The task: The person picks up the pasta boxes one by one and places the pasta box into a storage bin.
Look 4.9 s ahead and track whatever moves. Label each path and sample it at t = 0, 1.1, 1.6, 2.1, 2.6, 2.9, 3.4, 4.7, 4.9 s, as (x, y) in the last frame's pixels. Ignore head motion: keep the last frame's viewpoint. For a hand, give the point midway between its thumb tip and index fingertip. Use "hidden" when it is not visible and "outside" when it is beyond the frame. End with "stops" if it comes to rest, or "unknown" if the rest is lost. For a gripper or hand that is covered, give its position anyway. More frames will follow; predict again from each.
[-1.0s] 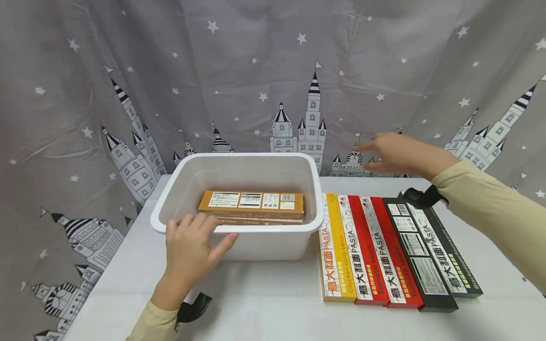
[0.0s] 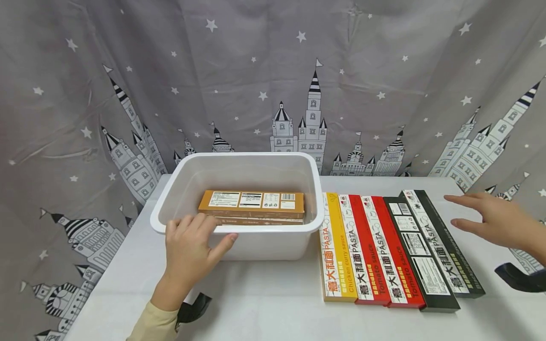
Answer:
black pasta box with white stripe: (441, 241) (441, 241) (441, 241) (442, 240) (448, 244) (456, 247) (464, 250) stops
right hand: (437, 210) (426, 247) (421, 248) (427, 250) (437, 255) (446, 259) (465, 271) stops

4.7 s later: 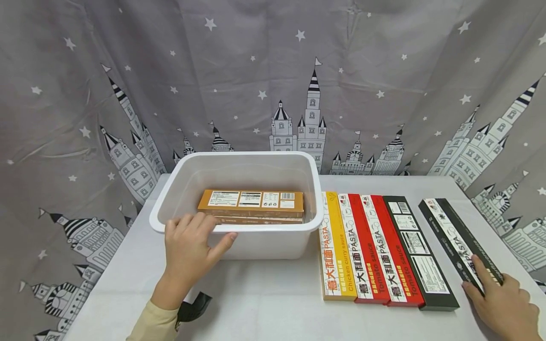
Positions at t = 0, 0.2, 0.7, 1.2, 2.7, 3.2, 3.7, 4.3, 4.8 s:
black pasta box with white stripe: (463, 248) (463, 248) (460, 241) (447, 215) (324, 163) (285, 163) (260, 171) (249, 178) (245, 180)
right hand: (464, 269) (466, 271) (465, 259) (449, 230) (340, 176) (307, 172) (275, 174) (253, 177) (244, 181)

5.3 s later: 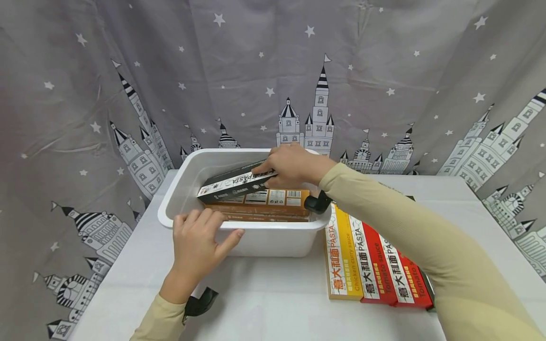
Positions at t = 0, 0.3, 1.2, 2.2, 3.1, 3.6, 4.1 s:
black pasta box with white stripe: (250, 180) (250, 180) (252, 183) (254, 190) stops
right hand: (249, 179) (251, 180) (261, 186) (271, 189) (269, 180) (296, 165) (352, 164)

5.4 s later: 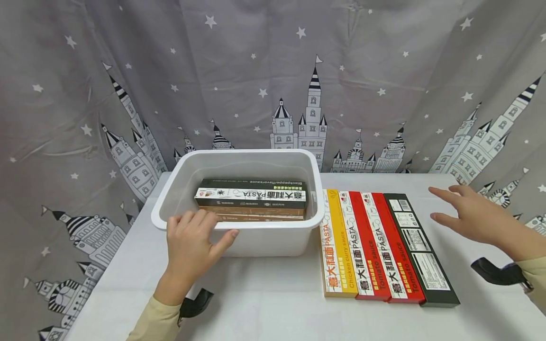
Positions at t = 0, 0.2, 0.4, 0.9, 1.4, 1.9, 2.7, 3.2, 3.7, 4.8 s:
black pasta box with white label panels: (419, 246) (419, 246) (419, 246) (419, 246) (419, 246) (421, 243) (424, 238) (424, 238) (423, 238) (414, 191)
right hand: (420, 204) (419, 213) (416, 225) (406, 247) (402, 256) (407, 257) (424, 253) (422, 254) (423, 255) (420, 208)

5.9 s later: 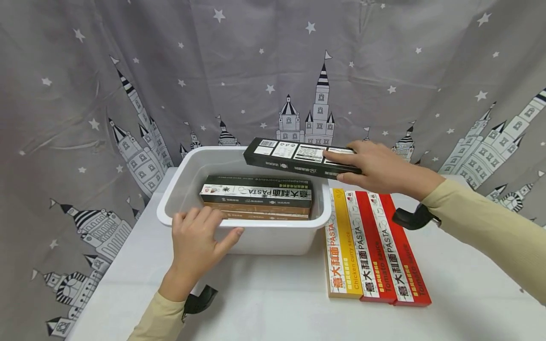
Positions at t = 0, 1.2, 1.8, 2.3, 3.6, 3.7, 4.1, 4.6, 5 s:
black pasta box with white label panels: (304, 159) (249, 173) (251, 175) stops
right hand: (321, 167) (254, 175) (261, 178) (264, 179) (328, 160) (343, 167) (381, 197) (389, 232) (382, 254)

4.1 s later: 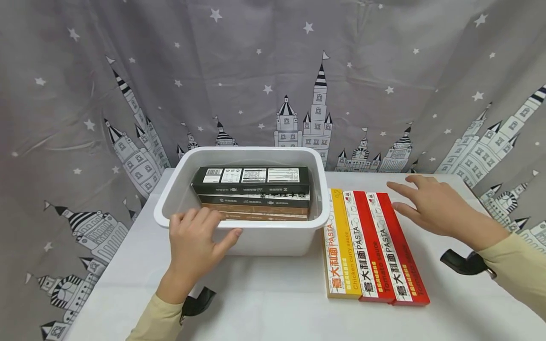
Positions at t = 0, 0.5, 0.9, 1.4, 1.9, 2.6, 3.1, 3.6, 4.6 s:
red pasta box: (395, 246) (395, 246) (395, 246) (395, 246) (394, 245) (405, 236) (407, 236) (407, 235) (405, 231)
right hand: (379, 197) (388, 232) (381, 254) (373, 263) (375, 263) (403, 258) (403, 255) (404, 252) (403, 248)

